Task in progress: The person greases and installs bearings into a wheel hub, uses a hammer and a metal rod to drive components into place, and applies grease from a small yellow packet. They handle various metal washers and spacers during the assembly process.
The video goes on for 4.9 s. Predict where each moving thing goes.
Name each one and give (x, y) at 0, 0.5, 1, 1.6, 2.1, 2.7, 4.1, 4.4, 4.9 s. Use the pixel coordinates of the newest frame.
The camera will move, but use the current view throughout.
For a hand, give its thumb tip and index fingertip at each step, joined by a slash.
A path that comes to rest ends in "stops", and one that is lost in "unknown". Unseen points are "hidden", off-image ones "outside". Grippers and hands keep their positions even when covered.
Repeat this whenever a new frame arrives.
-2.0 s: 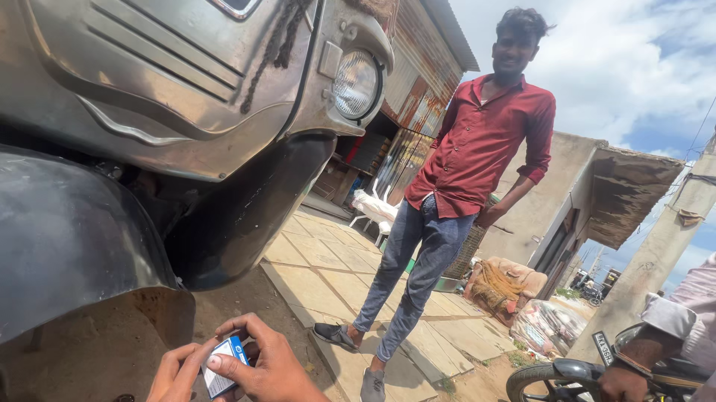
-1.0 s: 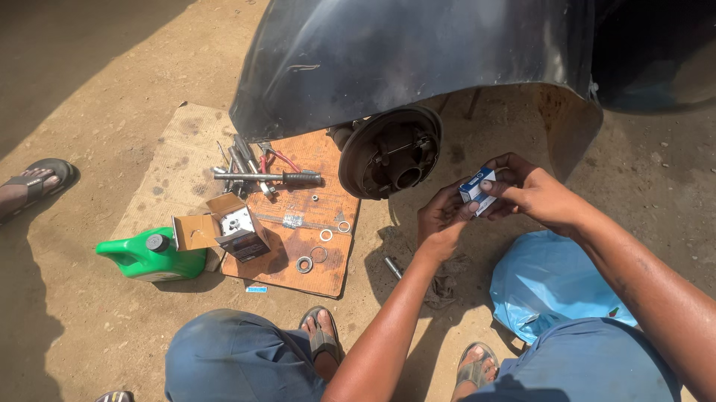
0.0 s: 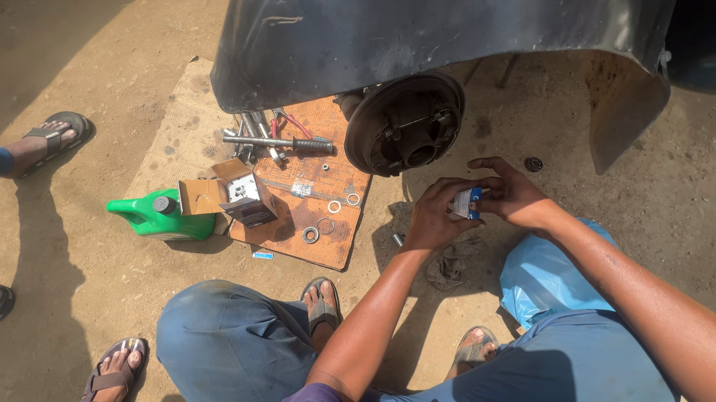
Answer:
small blue and white bearing box: (468, 203) (463, 203) (460, 205) (455, 203) (461, 204) (493, 180) (465, 182) stops
steel ball bearing: hidden hidden hidden hidden hidden (440, 213) (428, 223) (415, 234) (420, 232)
clear plastic bearing wrapper: hidden hidden hidden hidden hidden (440, 213) (426, 219) (416, 229) (420, 229)
left hand: (483, 227)/(473, 184) (470, 217)/(461, 188) (474, 225)/(459, 191) (466, 221)/(450, 185) (450, 213)/(455, 188) (435, 207)/(441, 194) (418, 224)/(413, 217) (412, 235)/(413, 222) (417, 235)/(419, 220)
right hand: (474, 205)/(469, 166) (463, 211)/(457, 177) (483, 194)/(474, 181) (478, 204)/(463, 178) (470, 228)/(470, 190) (490, 190)/(495, 166) (428, 227)/(431, 212) (426, 229)/(426, 223) (428, 226)/(428, 222)

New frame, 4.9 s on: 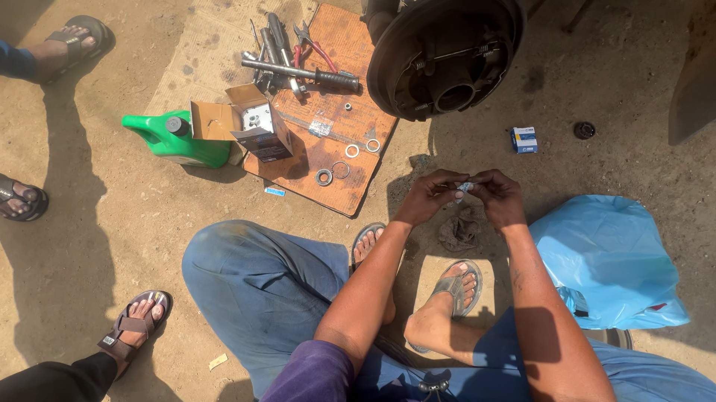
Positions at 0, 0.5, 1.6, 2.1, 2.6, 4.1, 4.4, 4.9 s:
steel ball bearing: (462, 191) (462, 203) (452, 219) (452, 216) (452, 206) (454, 216) (448, 207) (454, 203)
clear plastic bearing wrapper: (463, 189) (462, 202) (452, 218) (452, 214) (452, 204) (454, 214) (448, 206) (455, 204)
left hand: (459, 194)/(465, 179) (464, 200)/(458, 193) (450, 202)/(449, 198) (448, 196)/(447, 193) (449, 199)/(448, 193) (454, 191)/(454, 191) (448, 189)/(444, 192) (382, 166)/(365, 161)
right hand: (471, 186)/(472, 182) (469, 194)/(468, 192) (459, 200)/(460, 202) (457, 197)/(456, 203) (465, 194)/(459, 193) (463, 197)/(459, 197) (456, 198)/(454, 198) (462, 171)/(452, 182)

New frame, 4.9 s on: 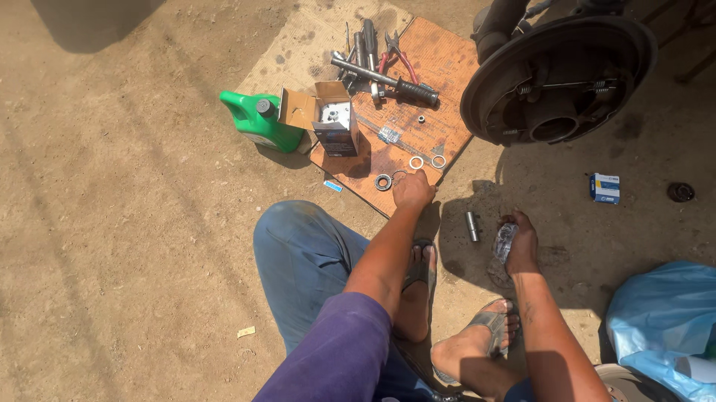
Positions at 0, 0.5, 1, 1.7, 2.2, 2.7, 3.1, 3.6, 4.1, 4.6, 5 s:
steel ball bearing: (505, 239) hidden hidden hidden hidden hidden hidden hidden (544, 270) (532, 263) (522, 257)
clear plastic bearing wrapper: (505, 240) hidden hidden hidden hidden hidden hidden hidden (544, 270) (532, 263) (522, 257)
screwdriver with dark green handle: hidden hidden hidden hidden hidden hidden (356, 77) (419, 140) (505, 227) (508, 240) (495, 233)
steel sliding-bar socket wrench: (357, 60) (357, 60) (357, 60) (366, 98) (371, 93) (352, 94) (352, 73) stops
left hand: (436, 189)/(420, 181) (416, 181)/(404, 177) (399, 204)/(388, 197) (370, 116)/(361, 114) (372, 112)/(371, 106) (367, 88)/(361, 83) (364, 95)/(359, 91) (409, 111)/(407, 102) (527, 247)/(521, 246) (518, 251)/(508, 246) (507, 244)/(509, 230)
right hand: (518, 209)/(506, 217) (421, 205)/(422, 215) (412, 205)/(418, 211) (454, 241)/(462, 241) (493, 253)/(501, 262) (501, 231)/(510, 235) (521, 219)/(531, 223) (497, 270)/(530, 250) (559, 238)/(557, 236) (575, 250)/(596, 266) (506, 218)/(514, 210)

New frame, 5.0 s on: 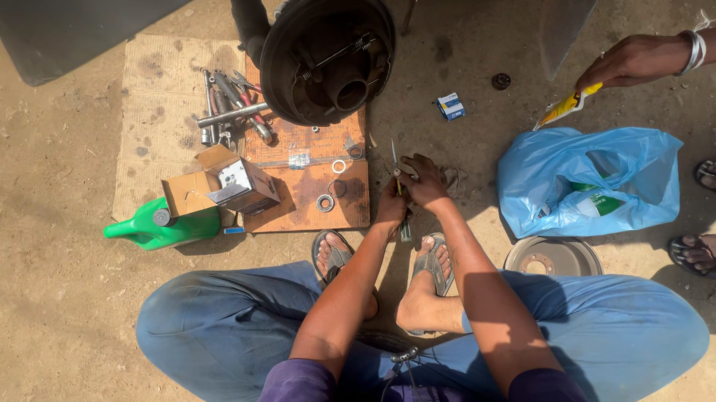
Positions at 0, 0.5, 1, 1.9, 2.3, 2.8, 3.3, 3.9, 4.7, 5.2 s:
steel ball bearing: (429, 196) (414, 196) (390, 173) (433, 173) (435, 167) (435, 169) (421, 170) (388, 185) (398, 173) (399, 172)
clear plastic bearing wrapper: (429, 196) (414, 196) (391, 168) (436, 173) (439, 167) (438, 168) (421, 169) (389, 183) (397, 173) (401, 172)
screwdriver with dark green handle: (399, 188) (497, 135) (451, 184) (482, 207) (466, 192) (469, 168) (448, 182) (435, 192) (416, 207) (432, 208)
left hand: (412, 191)/(410, 178) (420, 204)/(421, 189) (386, 163)/(393, 159) (395, 178)/(400, 174) (398, 184)/(399, 170) (419, 197)/(421, 183) (419, 179)/(410, 169) (385, 183)/(385, 183) (369, 167)/(378, 162) (395, 169)/(398, 156)
right hand: (399, 171)/(405, 160) (510, 117)/(510, 105) (424, 173)/(424, 171) (439, 187)/(445, 188) (457, 167)/(461, 168) (454, 165)/(455, 164) (427, 169)/(427, 167) (388, 181)/(392, 184) (399, 166)/(398, 173) (417, 169)/(419, 176)

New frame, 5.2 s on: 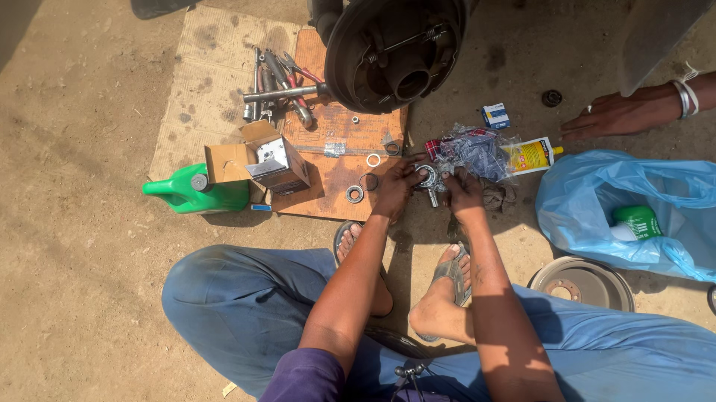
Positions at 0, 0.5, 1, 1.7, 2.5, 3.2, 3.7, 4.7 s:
steel ball bearing: (426, 176) (431, 181) (431, 180) (433, 182) (431, 176) (411, 180) (416, 185) (394, 156)
clear plastic bearing wrapper: (428, 176) (432, 181) (431, 179) (432, 179) (421, 173) (440, 191) (431, 220) (464, 230)
screwdriver with dark green handle: (454, 218) (457, 208) (451, 209) (443, 213) (443, 206) (473, 192) (454, 225) (425, 227)
left hand: (424, 173)/(428, 160) (418, 170)/(422, 170) (422, 170)/(417, 159) (428, 180)/(424, 175) (415, 168)/(408, 157) (410, 179)/(407, 174) (415, 184)/(416, 175) (398, 157)/(397, 140)
right hand: (445, 176)/(446, 183) (445, 182)/(450, 172) (435, 181)/(449, 167) (433, 179)/(435, 175) (439, 176)/(434, 175) (451, 187)/(454, 193) (431, 220)/(431, 207) (502, 153)/(524, 160)

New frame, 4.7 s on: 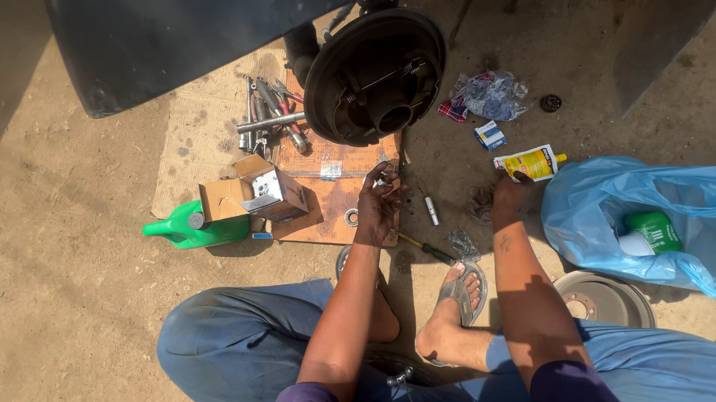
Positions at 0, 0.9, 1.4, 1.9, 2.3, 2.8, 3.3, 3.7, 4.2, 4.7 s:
steel ball bearing: (384, 182) hidden hidden hidden hidden (378, 183) (394, 181) (414, 187) (428, 191) (429, 189)
yellow and white grease packet: (526, 165) (501, 161) (417, 222) (398, 230) (446, 211) (478, 207) (424, 202) (426, 202) (434, 196) (428, 195)
small yellow cap: (560, 157) (529, 127) (404, 183) (369, 199) (355, 208) (402, 247) stops
left hand: (387, 184)/(385, 165) (425, 169)/(429, 162) (429, 177)/(423, 173) (406, 174)/(399, 173) (387, 199)/(373, 196) (377, 184)/(378, 176) (379, 177)/(394, 169) (400, 181)/(414, 172) (420, 186)/(430, 176) (419, 185)/(431, 175)
right hand: (498, 167)/(522, 173) (482, 184)/(479, 170) (422, 211)/(421, 200) (410, 221)/(408, 202) (466, 209)/(462, 180) (487, 186)/(487, 167) (428, 207)/(439, 182) (437, 210)/(444, 176) (468, 202)/(461, 179) (468, 201)/(458, 174)

